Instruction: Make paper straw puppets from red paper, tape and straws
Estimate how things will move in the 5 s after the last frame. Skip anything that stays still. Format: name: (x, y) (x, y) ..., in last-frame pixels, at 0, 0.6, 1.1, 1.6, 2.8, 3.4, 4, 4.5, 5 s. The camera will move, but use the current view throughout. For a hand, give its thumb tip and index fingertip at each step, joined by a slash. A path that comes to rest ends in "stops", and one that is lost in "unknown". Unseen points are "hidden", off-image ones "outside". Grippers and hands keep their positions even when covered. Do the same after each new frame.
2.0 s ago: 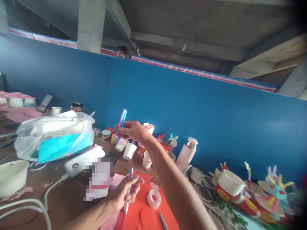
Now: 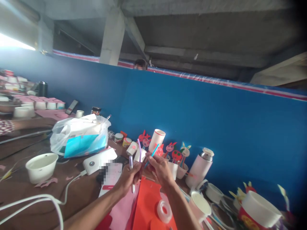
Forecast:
purple bendy straw: (141, 153) (142, 155) (148, 159) (156, 167) (159, 169) (161, 172) (156, 173) (151, 174) (145, 175)
blue straw: hidden (159, 146) (160, 161) (169, 168) (166, 168) (166, 164) (144, 163) (156, 175) (156, 175)
white marker pen: (132, 175) (133, 176) (136, 181) (139, 186) (142, 186) (139, 184) (140, 195) (141, 181) (167, 189)
lavender marker cap: (131, 161) (133, 163) (137, 168) (141, 176) (144, 179) (140, 173) (143, 176) (133, 167) (165, 173)
left hand: (143, 162)/(140, 173) (144, 165)/(146, 167) (148, 171)/(146, 181) (152, 179)/(150, 192) (157, 187)/(157, 192) (152, 177)/(151, 189) (151, 180)/(153, 200) (142, 162)/(152, 173) (154, 193)/(159, 195)

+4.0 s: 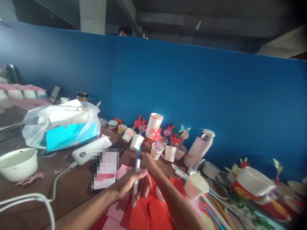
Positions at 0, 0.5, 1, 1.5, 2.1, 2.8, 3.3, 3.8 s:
purple bendy straw: (154, 160) (148, 162) (142, 165) stops
blue straw: (140, 150) (153, 162) stops
white marker pen: (136, 183) (135, 170) (164, 175) (165, 184) (155, 181) (170, 179) (160, 189) (177, 199)
lavender marker cap: (138, 164) (126, 156) (162, 159) (157, 177) (147, 174) (165, 169) (151, 180) (155, 198)
clear tape roll: (160, 194) (160, 194) (160, 194) (164, 190) (154, 188) (152, 175) stops
left hand: (147, 167)/(150, 186) (135, 151)/(148, 160) (150, 180)/(156, 180) (151, 196)/(157, 184) (152, 195)/(153, 184) (152, 176)/(154, 172) (157, 183)/(154, 184) (168, 201)/(163, 204)
right hand: (134, 155)/(135, 156) (159, 164)/(155, 166) (165, 186)/(163, 194) (163, 194)/(166, 182) (152, 194)/(155, 181) (175, 184)/(170, 182) (168, 192)/(163, 192) (162, 196)/(164, 203)

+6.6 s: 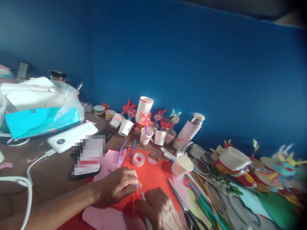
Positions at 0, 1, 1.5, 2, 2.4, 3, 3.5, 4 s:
white marker pen: (146, 212) (175, 211) (200, 209) (166, 184) (160, 190) (162, 187) (163, 183) (160, 187)
lavender marker cap: (138, 186) (137, 191) (136, 193) (136, 196) (136, 198) (135, 206) (136, 207) (135, 204)
black-handled scissors: (185, 208) (188, 214) (186, 209) stops
right hand: (140, 204)/(139, 206) (171, 199)/(166, 201) (191, 185)/(187, 182) (156, 173)/(150, 177) (145, 181)/(150, 185) (150, 179)/(152, 183) (151, 178)/(150, 179) (149, 181)/(148, 184)

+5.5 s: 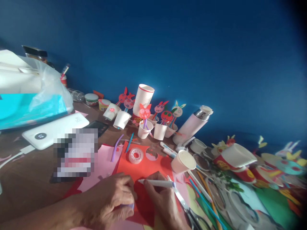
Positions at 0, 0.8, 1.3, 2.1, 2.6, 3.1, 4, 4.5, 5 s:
white marker pen: (157, 183) (156, 184) (159, 184) (161, 185) (161, 186) (159, 187) (164, 179) (164, 187) (162, 191)
lavender marker cap: (130, 206) (130, 205) (130, 205) (131, 205) (131, 186) hidden hidden (124, 203) (120, 203)
left hand: (132, 208)/(123, 217) (132, 207)/(124, 217) (133, 208)/(125, 217) (132, 211)/(124, 217) (132, 189)/(135, 192) (130, 169)/(133, 171) (132, 183)/(134, 182) (123, 205)/(129, 208) (123, 207)/(132, 209)
right hand: (145, 180)/(147, 186) (144, 182)/(145, 188) (149, 179)/(145, 181) (152, 180)/(151, 188) (152, 178)/(150, 183) (151, 183)/(150, 170) (154, 177)/(154, 171) (153, 180)/(156, 190) unknown

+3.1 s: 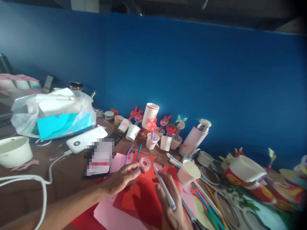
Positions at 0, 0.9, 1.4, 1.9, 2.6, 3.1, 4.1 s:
white marker pen: (165, 188) (169, 180) (170, 190) (168, 194) (166, 199) (167, 196) (164, 194)
left hand: (142, 170)/(143, 175) (143, 182)/(145, 183) (135, 205)/(140, 207) (135, 206)/(143, 208) unknown
right hand: (158, 185)/(157, 174) (160, 177)/(160, 174) (160, 182)/(163, 193) unknown

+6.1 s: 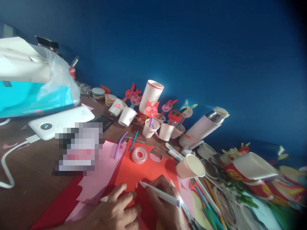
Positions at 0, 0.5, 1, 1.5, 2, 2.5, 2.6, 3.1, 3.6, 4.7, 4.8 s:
white marker pen: hidden (161, 195) (162, 197) (163, 199) (164, 200) (165, 201) (164, 201) (163, 201) (160, 200) (157, 206) (157, 206)
left hand: (137, 222)/(136, 222) (138, 220)/(138, 221) (138, 221)/(136, 222) (139, 222)/(135, 223) (137, 223)/(137, 224) outside/(139, 229) outside outside/(137, 229) outside/(138, 228) (136, 218)/(136, 221) (139, 221)/(136, 223)

